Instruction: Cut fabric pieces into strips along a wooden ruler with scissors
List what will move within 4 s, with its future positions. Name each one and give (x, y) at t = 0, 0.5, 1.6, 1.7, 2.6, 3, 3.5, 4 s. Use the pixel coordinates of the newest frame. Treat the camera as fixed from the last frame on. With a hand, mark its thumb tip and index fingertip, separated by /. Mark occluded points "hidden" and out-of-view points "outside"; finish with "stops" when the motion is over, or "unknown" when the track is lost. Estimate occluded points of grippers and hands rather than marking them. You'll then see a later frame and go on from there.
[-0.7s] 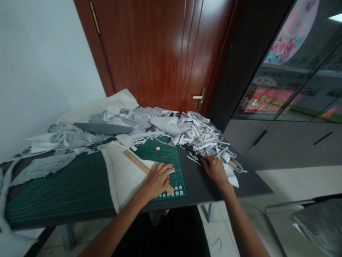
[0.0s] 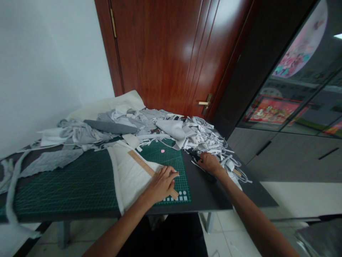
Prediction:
black tailor scissors: (202, 163) (202, 162) (214, 161) (214, 161) (209, 158) (184, 165) stops
left hand: (172, 181)/(180, 176) (172, 182)/(180, 176) (172, 181)/(180, 177) (172, 181)/(180, 177) (169, 180)/(178, 171) (170, 173)/(173, 163) (170, 170)/(173, 162) (169, 169)/(174, 164)
right hand: (199, 160)/(201, 159) (196, 154)/(197, 152) (209, 144)/(211, 146) (209, 143)/(212, 145) (205, 136)/(205, 136) (182, 142)/(184, 147) (185, 145)/(183, 150) (186, 151)/(187, 154)

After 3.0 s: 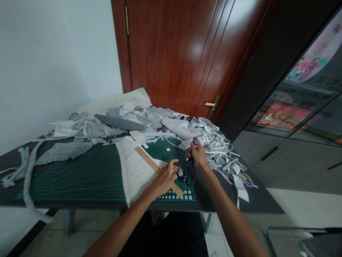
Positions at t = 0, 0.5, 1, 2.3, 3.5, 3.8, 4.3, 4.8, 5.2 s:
pink tailor's chalk: (168, 149) (168, 149) (168, 149) (168, 150) (152, 158) (151, 157) (155, 162) (169, 175) (178, 182)
left hand: (176, 171)/(179, 162) (177, 168)/(179, 160) (176, 168)/(179, 162) (157, 169)/(162, 161) (146, 168)/(149, 158) (149, 168)/(150, 159) (152, 168)/(150, 158) stops
right hand: (189, 141)/(191, 146) (191, 144)/(189, 149) (192, 151)/(192, 154) (170, 150)/(169, 150) (152, 158)/(153, 161) (151, 158)/(152, 160) (154, 164)/(155, 165) (166, 177)/(167, 178) (173, 183)/(174, 186)

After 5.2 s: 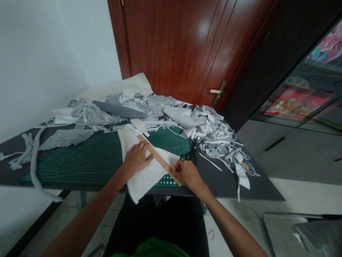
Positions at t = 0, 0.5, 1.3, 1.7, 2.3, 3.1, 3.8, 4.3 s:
black tailor scissors: (192, 152) (192, 152) (195, 149) (195, 148) (199, 149) (216, 164) (205, 195) (199, 194)
pink tailor's chalk: (178, 168) (183, 150) hidden hidden (183, 153) (183, 157) (185, 152) (185, 152)
white triangular fabric piece: (144, 171) (144, 171) (144, 171) (144, 171) (145, 159) (147, 160) stops
left hand: (153, 154)/(150, 147) (153, 155)/(151, 146) (153, 153)/(154, 145) (176, 162)/(182, 165) (174, 161)/(184, 159) (183, 159)/(184, 154) (186, 156)/(181, 158) (186, 154)/(181, 156)
right hand: (173, 170)/(174, 172) (182, 150)/(182, 152) (186, 156)/(189, 157) (186, 156)/(194, 152) (197, 157)/(200, 150) (220, 175)/(217, 172) (213, 208)/(221, 215) (203, 212)/(208, 212)

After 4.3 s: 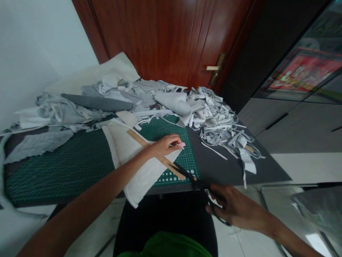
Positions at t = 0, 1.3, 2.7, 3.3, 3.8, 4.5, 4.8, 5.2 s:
black tailor scissors: (202, 188) (190, 176) (189, 173) (187, 173) (188, 172) (187, 172) (184, 170) (182, 168)
left hand: (185, 147)/(178, 149) (184, 146)/(178, 148) (183, 144)/(178, 145) (184, 144)/(178, 145) (183, 143)/(179, 144) (181, 139)/(177, 141) (181, 139)/(176, 141) (179, 138)/(175, 140)
right hand: (208, 208)/(214, 205) (198, 194)/(200, 188) (199, 191)/(202, 190) (194, 190)/(197, 187) (196, 190)/(198, 187) (199, 190)/(199, 188) (193, 188)/(195, 186) (189, 185)/(193, 184)

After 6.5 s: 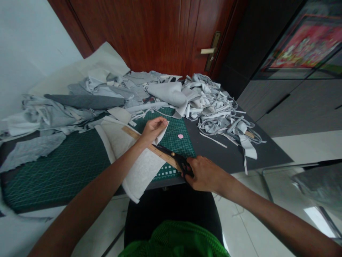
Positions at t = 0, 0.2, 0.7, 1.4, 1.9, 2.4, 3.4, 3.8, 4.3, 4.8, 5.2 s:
black tailor scissors: (177, 158) (176, 158) (175, 157) (174, 157) (173, 155) (172, 155) (164, 152) (165, 152) (168, 150) (167, 151) (167, 148)
left hand: (169, 123)/(166, 126) (169, 123)/(166, 126) (168, 122)/(165, 125) (166, 120)/(163, 123) (166, 120)/(164, 122) (157, 113)/(154, 117) (158, 114)/(156, 118) (161, 116)/(158, 119) (171, 118)/(166, 121) (176, 121)/(171, 123) (176, 120)/(171, 122)
right hand: (187, 174)/(189, 171) (186, 174)/(188, 171) (183, 173)/(186, 169) (183, 172)/(185, 167) (180, 170)/(183, 167) (181, 171)/(183, 167) (168, 166)/(174, 163) (170, 166)/(175, 167) (166, 158)/(181, 156) (166, 159)/(180, 158) (165, 155)/(180, 154)

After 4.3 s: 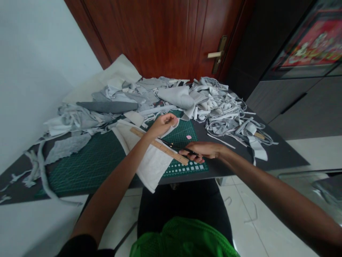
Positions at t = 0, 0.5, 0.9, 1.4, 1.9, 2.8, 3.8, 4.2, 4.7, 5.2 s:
black tailor scissors: (178, 148) (177, 150) (177, 147) (178, 146) (177, 144) (174, 143) (174, 141) (175, 141) (175, 142) (169, 142)
white triangular fabric piece: (148, 154) (147, 154) (148, 152) (150, 151) (150, 152) (152, 151) stops
left hand: (181, 120)/(176, 123) (185, 122)/(180, 124) (184, 121)/(180, 123) (186, 120)/(181, 121) (186, 120)/(182, 121) (187, 119)/(183, 120) (189, 116)/(184, 118) (187, 114)/(183, 117) (180, 108)/(176, 112) (187, 117)/(183, 120)
right hand: (177, 155)/(189, 154) (176, 157)/(188, 156) (176, 153)/(188, 153) (179, 152)/(190, 150) (176, 150)/(190, 150) (177, 149)/(185, 151) (178, 148)/(184, 154) (180, 148)/(186, 154) (180, 149)/(186, 152) (171, 147)/(175, 148)

